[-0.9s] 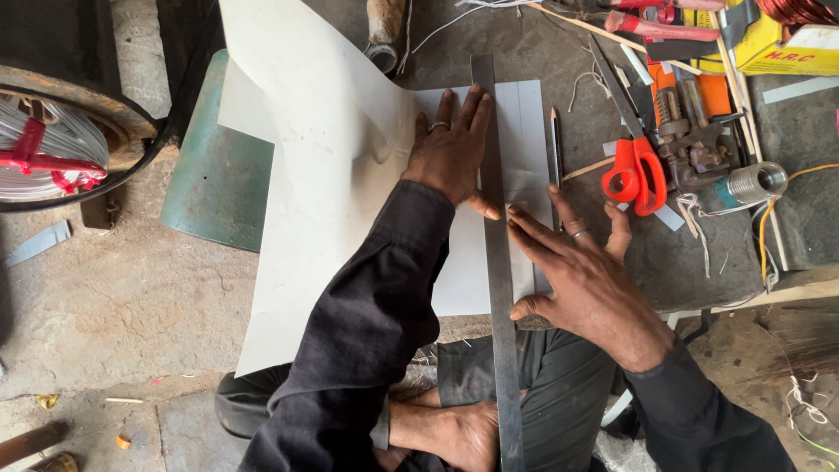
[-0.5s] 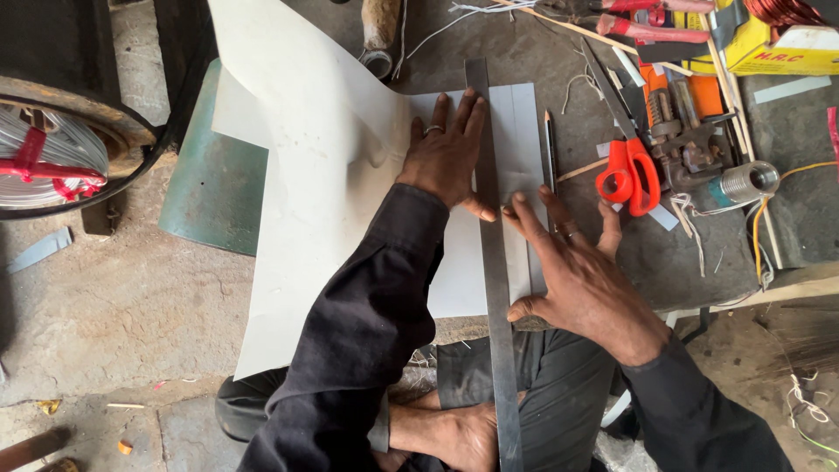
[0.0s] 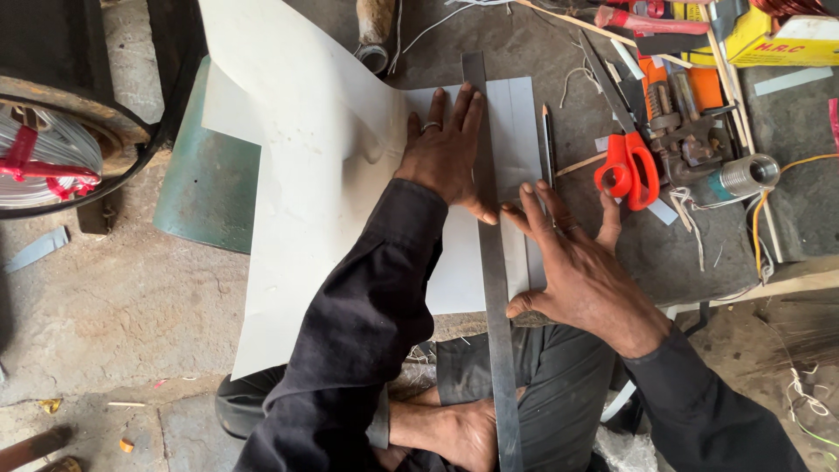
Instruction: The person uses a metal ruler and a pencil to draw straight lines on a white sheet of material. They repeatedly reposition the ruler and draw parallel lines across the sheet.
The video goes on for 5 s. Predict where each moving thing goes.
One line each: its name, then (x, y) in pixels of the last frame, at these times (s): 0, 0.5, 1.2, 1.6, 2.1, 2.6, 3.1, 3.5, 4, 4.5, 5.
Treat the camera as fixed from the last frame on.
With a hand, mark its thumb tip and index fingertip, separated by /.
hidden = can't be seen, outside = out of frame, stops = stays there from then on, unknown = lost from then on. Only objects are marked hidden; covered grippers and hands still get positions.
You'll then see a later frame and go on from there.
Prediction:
small white rectangular strip: (514, 258) (516, 257) (512, 254) (513, 255) (514, 249) (514, 251) (518, 252) (515, 178) (515, 164) (509, 130) (508, 128)
left hand: (484, 230)/(475, 93) (490, 233)/(475, 91) (490, 237)/(472, 97) (490, 237)/(472, 98) (492, 237)/(475, 97) (491, 240)/(473, 92) (491, 239)/(476, 91) (490, 232)/(477, 84) (495, 234)/(477, 84) (495, 233)/(485, 85) (493, 235)/(498, 93)
right hand: (505, 319)/(539, 188) (505, 316)/(534, 191) (500, 363)/(518, 315) (498, 366)/(517, 318) (507, 301)/(522, 237) (507, 304)/(506, 229) (509, 298)/(504, 221) (516, 228)/(498, 118) (516, 212)/(520, 128) (512, 180)/(501, 87) (530, 175)/(553, 47)

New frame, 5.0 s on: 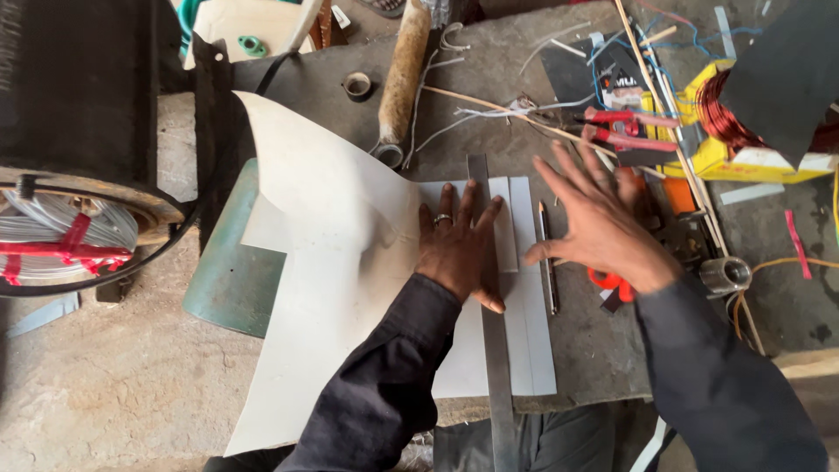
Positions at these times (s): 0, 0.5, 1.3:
small white rectangular strip: (503, 226) (504, 225) (564, 186)
right hand: (524, 267)/(540, 162) (508, 334)/(516, 271) (558, 260)/(582, 225)

